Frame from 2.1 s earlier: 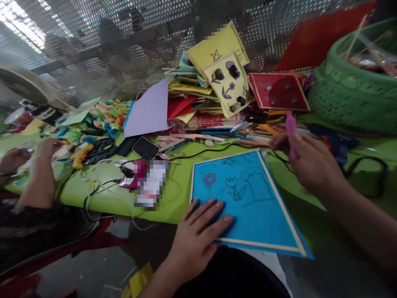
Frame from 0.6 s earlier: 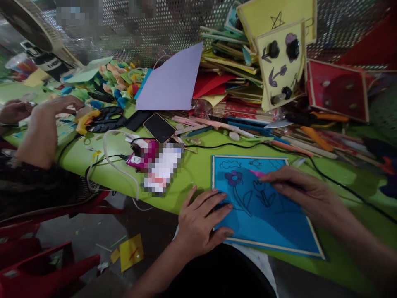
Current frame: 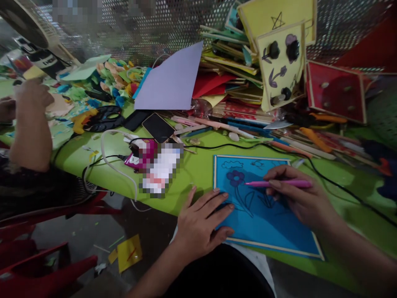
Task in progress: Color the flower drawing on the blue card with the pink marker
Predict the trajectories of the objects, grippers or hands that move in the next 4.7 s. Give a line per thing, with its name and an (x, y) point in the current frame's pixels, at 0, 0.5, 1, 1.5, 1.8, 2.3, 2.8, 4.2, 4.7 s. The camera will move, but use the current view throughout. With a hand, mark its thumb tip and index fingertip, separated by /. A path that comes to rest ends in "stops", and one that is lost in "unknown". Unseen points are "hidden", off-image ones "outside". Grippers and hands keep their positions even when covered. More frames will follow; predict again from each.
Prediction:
pink marker: (279, 184) (277, 182) (275, 183) (271, 185) (271, 185) (276, 183) stops
left hand: (234, 230)/(235, 207) (234, 228)/(235, 207) (231, 225)/(234, 208) (222, 207)/(227, 198) stops
right hand: (269, 179)/(268, 178) (264, 179)/(270, 184) (262, 180)/(268, 185) (259, 184)/(264, 186) (259, 183)/(265, 186) (261, 180)/(268, 185) stops

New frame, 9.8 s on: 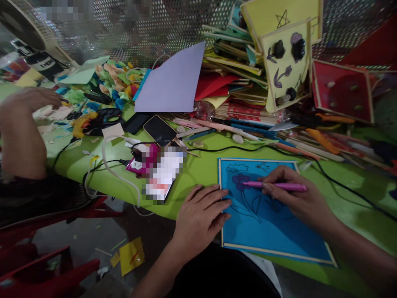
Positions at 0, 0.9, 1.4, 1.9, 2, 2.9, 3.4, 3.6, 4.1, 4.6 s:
pink marker: (275, 186) (278, 185) (276, 185) (274, 186) (273, 185) (277, 193) (276, 192) (276, 193) (277, 196) (276, 192)
right hand: (262, 183)/(267, 186) (264, 181)/(271, 186) (263, 182)/(268, 185) (262, 182)/(267, 186) (261, 182)/(266, 185) (262, 191)/(268, 194) stops

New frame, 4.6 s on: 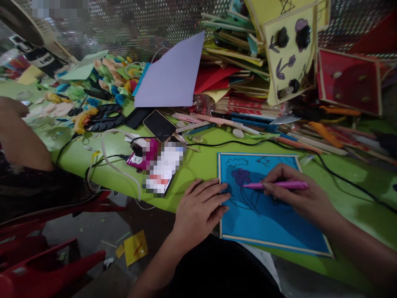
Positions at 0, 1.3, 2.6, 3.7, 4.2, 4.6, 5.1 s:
pink marker: (275, 185) (276, 190) (278, 191) (280, 195) (277, 191) (280, 194) (278, 191)
right hand: (263, 184)/(268, 187) (263, 188)/(269, 191) (263, 187)/(269, 191) (265, 193)/(271, 196) stops

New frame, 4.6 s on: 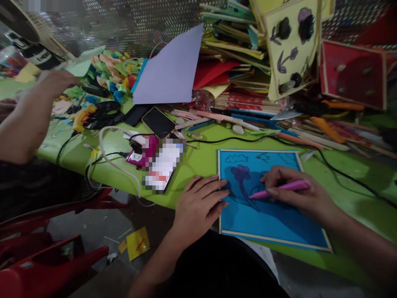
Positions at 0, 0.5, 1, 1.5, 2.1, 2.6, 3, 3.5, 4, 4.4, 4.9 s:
pink marker: (279, 190) (278, 187) (277, 187) (278, 190) (284, 176) (284, 182) (284, 183) (283, 183) (287, 185) (283, 183) (280, 181)
blue card with flower drawing: (267, 196) (267, 196) (267, 196) (266, 197) (266, 185) stops
left hand: (226, 202)/(230, 194) (226, 201)/(230, 194) (226, 201)/(230, 194) (227, 202)/(230, 195) (225, 189)/(232, 178) (226, 193)/(230, 182) stops
right hand: (265, 188)/(271, 192) (265, 186)/(270, 190) (265, 187)/(269, 189) (265, 189)/(271, 192) (272, 177)/(274, 176) (269, 181)/(275, 184) (271, 181)/(275, 184) (272, 181)/(278, 186) (275, 183)/(280, 186) (270, 181)/(275, 184) (269, 181)/(273, 183)

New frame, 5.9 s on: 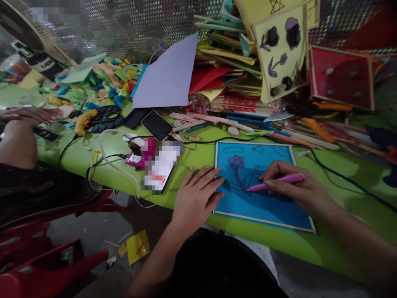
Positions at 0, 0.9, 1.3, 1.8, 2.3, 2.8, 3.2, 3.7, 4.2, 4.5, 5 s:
pink marker: (275, 183) (277, 183) (280, 185) (278, 181) (276, 178) (277, 178) (277, 177) (279, 176) (280, 176) (283, 175) (286, 174)
right hand: (265, 181)/(271, 185) (265, 181)/(270, 185) (268, 180)/(274, 185) (264, 180)/(270, 183) (263, 177)/(269, 180) (264, 176)/(270, 179) (264, 175)/(271, 178) (264, 174)/(271, 177) (266, 173)/(272, 177) (269, 171)/(275, 176) (272, 170)/(279, 174)

